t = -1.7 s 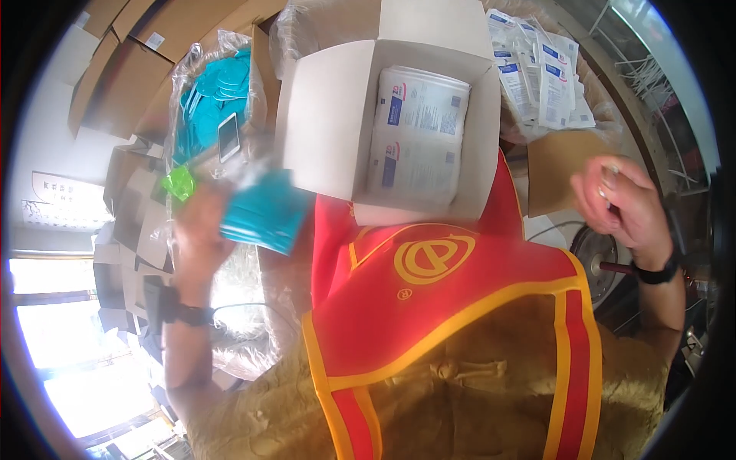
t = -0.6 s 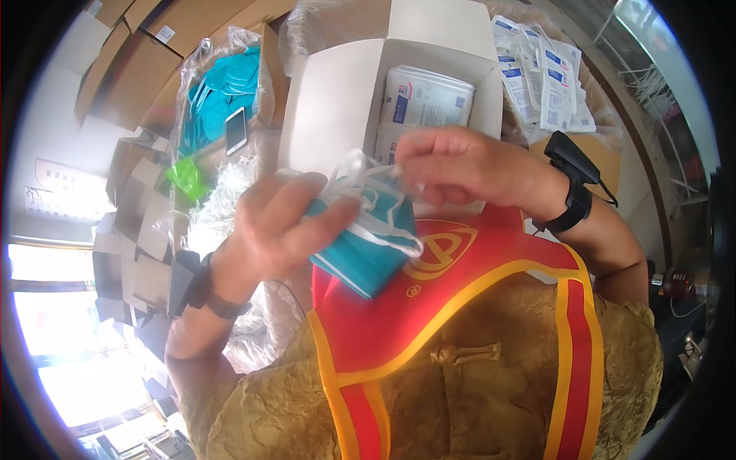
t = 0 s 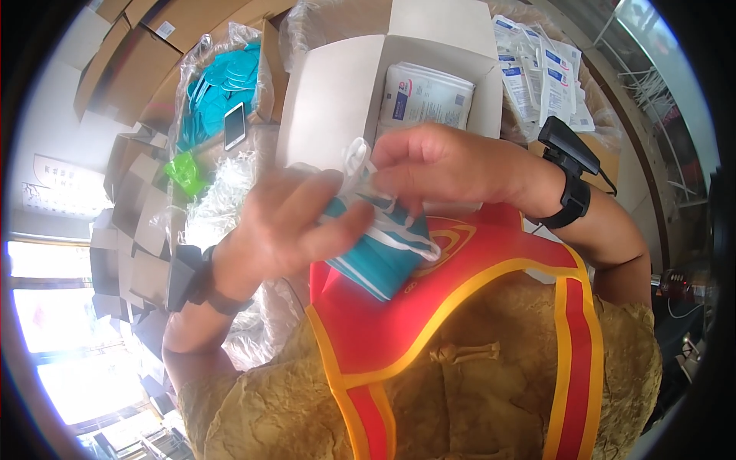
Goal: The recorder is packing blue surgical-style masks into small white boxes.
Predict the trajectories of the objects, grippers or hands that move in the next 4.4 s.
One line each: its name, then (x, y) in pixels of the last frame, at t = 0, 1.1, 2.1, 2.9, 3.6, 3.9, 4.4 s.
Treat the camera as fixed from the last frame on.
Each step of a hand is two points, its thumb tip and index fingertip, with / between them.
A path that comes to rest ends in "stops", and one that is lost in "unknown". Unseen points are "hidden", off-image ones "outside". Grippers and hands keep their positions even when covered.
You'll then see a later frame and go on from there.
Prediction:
stack of teal masks with white straps: (377, 244) (326, 229) (399, 248) (378, 239) (365, 238) stops
left hand: (336, 220)/(361, 207) (295, 214)/(297, 183) (348, 235)/(373, 200) (332, 221)/(348, 193) (320, 219)/(331, 192) (324, 222)/(333, 192) (320, 224)/(340, 185)
right hand: (378, 192)/(376, 192) (515, 241)/(526, 254) (445, 152)/(433, 183) (443, 113)/(410, 185) (445, 106)/(393, 187) (444, 105)/(394, 185) (430, 119)/(394, 184)

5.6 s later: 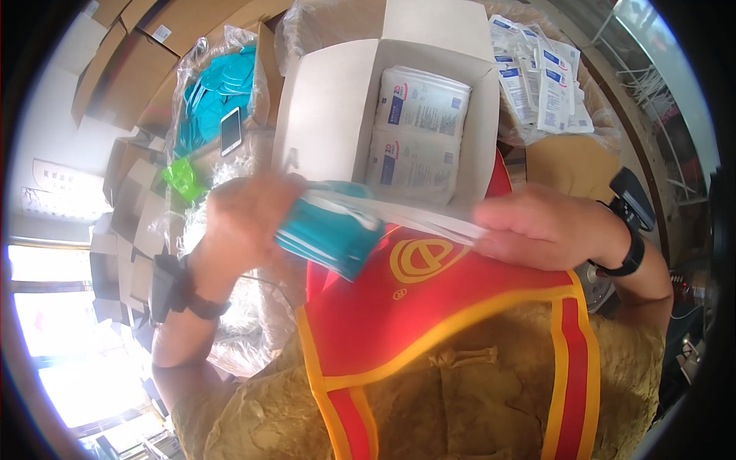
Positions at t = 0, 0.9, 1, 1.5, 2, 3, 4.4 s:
stack of teal masks with white straps: (329, 229) (355, 254) (359, 252) (353, 244) (347, 242) (261, 72) (172, 101)
left hand: (287, 217)/(299, 181) (316, 229)/(339, 217) (319, 229)/(343, 214) (316, 225)/(335, 198) (309, 223)/(325, 195) (229, 78)/(285, 51) (172, 94)/(191, 77)
right hand: (483, 244)/(500, 235) (361, 157)/(337, 142) (346, 166)/(324, 161) (364, 188)/(359, 188) (393, 193)/(386, 180) (360, 136)/(356, 200) (433, 155)/(439, 172)

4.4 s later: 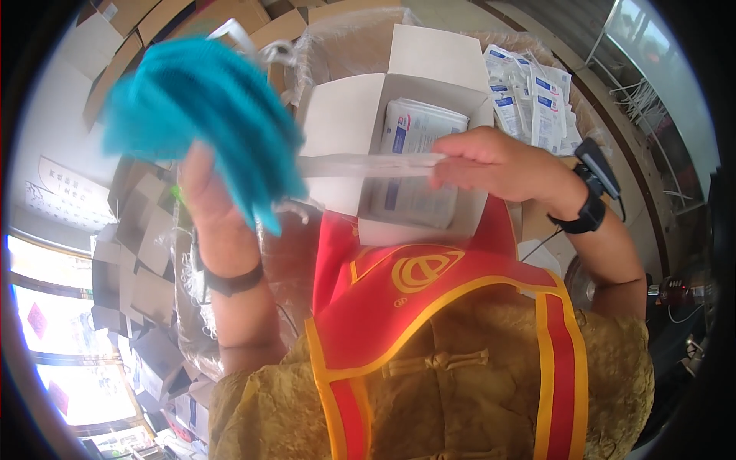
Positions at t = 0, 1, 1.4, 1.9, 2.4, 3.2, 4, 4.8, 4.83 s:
stack of teal masks with white straps: (209, 115) (326, 226) (237, 192) (377, 238) (378, 258) (386, 251) (395, 235) (318, 185) (323, 183)
left hand: (209, 109)/(223, 96) (305, 220)/(300, 192) (227, 203)/(215, 183) (340, 221)/(370, 212) (345, 237)/(369, 235) (342, 237)/(368, 231) (369, 231)/(383, 193) (309, 186)/(303, 162) (314, 189)/(307, 164)
right hand: (433, 176)/(438, 191) (527, 248)/(534, 249) (597, 172)/(595, 195) (495, 112)/(493, 173) (436, 184)/(411, 177) (428, 238)/(409, 201) (434, 215)/(443, 199) (517, 160)/(515, 190) (500, 163)/(500, 195)

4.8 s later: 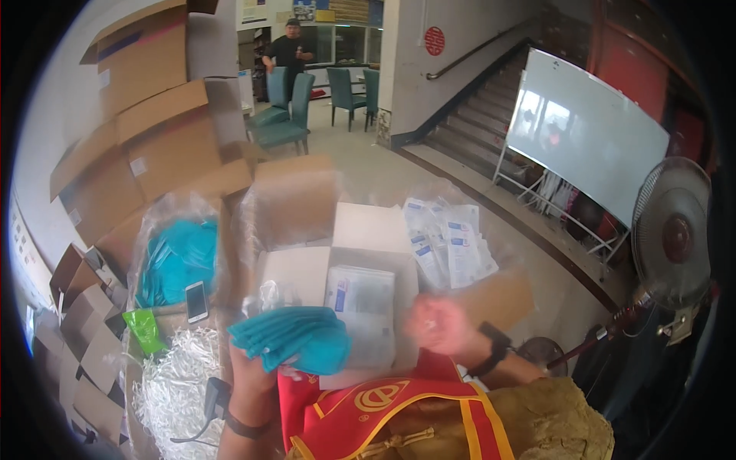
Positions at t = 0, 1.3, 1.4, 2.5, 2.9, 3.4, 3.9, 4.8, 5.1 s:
stack of teal masks with white straps: (292, 337) (283, 325) (280, 323) (277, 333) (275, 320) (283, 327) (283, 328) (273, 287) (251, 275)
left hand: (286, 342)/(277, 323) (285, 329)/(277, 311) (282, 327)/(275, 310) (277, 337)/(265, 318) (277, 326)/(265, 307) (281, 329)/(273, 311) (287, 334)/(274, 308) (265, 292)/(260, 272) (248, 280)/(238, 261)
right hand: (421, 301)/(426, 323) (572, 97)/(571, 102) (569, 103)/(569, 109) (374, 176)/(372, 177) (392, 160)/(381, 161) (360, 318)/(344, 319) (360, 181)/(362, 186) (301, 316)/(295, 329) (306, 345)/(306, 364)

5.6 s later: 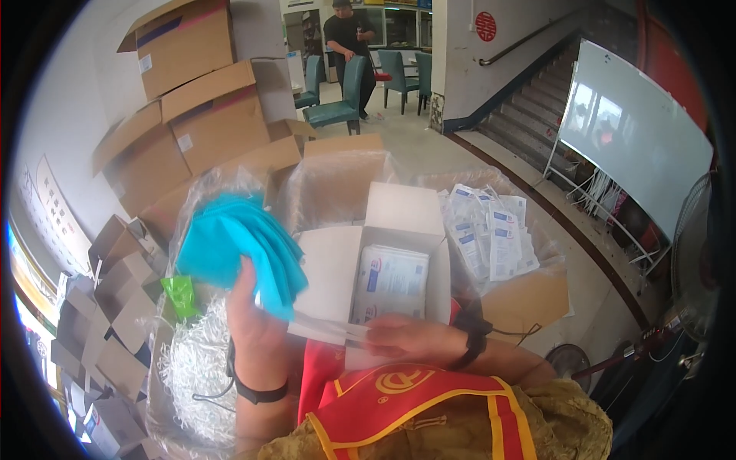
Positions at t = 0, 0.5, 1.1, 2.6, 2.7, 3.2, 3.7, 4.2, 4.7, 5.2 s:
stack of teal masks with white straps: (244, 251) (357, 359) (223, 284) (373, 360) (342, 357) (248, 293) (367, 349) (383, 338) (384, 326) (433, 253)
left hand: (242, 258)/(256, 234) (331, 358)/(350, 310) (212, 301)/(208, 279) (346, 354)/(358, 326) (313, 356)/(325, 329) (246, 291)/(238, 274) (339, 332)/(341, 319) (366, 322)/(364, 301) (380, 319)/(370, 293) (350, 303)/(345, 272)
right hand: (367, 332)/(376, 352) (407, 326)/(417, 346) (482, 337)/(493, 354) (423, 340)/(422, 345) (453, 357)/(452, 362) (545, 307)/(539, 314) (533, 372)/(527, 374) (522, 324)/(516, 324) (412, 323)/(397, 294) (443, 241)/(435, 223)

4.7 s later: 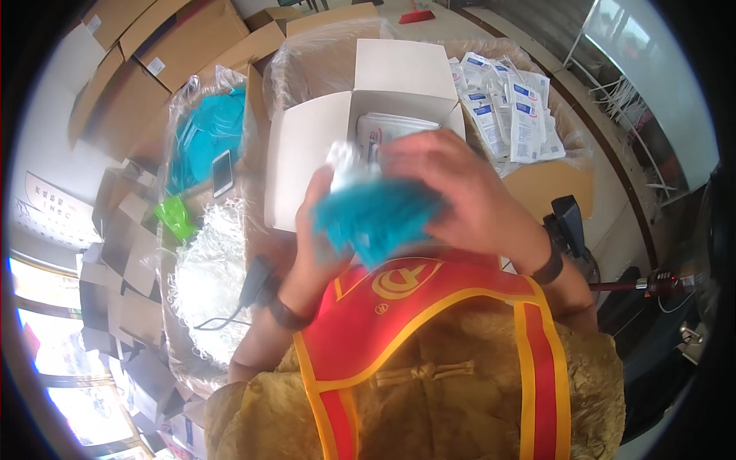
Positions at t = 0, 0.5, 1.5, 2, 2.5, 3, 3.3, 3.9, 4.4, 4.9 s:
stack of teal masks with white straps: (377, 216) (441, 115) (427, 168) (376, 161) (392, 198) (370, 309) (364, 319) (364, 267) (297, 285) (325, 108)
left hand: (373, 206)/(357, 172) (336, 187)/(326, 148) (369, 192)/(416, 161) (337, 178)/(345, 156) (367, 213)/(375, 198) (337, 361)/(333, 353) (310, 364)/(308, 362) (375, 284)/(366, 257) (265, 328)/(272, 320) (288, 144)/(291, 119)
right hand: (414, 213)/(389, 172) (454, 98)/(442, 77) (423, 131)/(395, 125) (392, 205)/(374, 200) (412, 224)/(392, 210) (480, 359)/(512, 331) (503, 362)/(533, 330) (375, 289)/(393, 276) (523, 315)/(518, 298) (429, 102)/(402, 106)

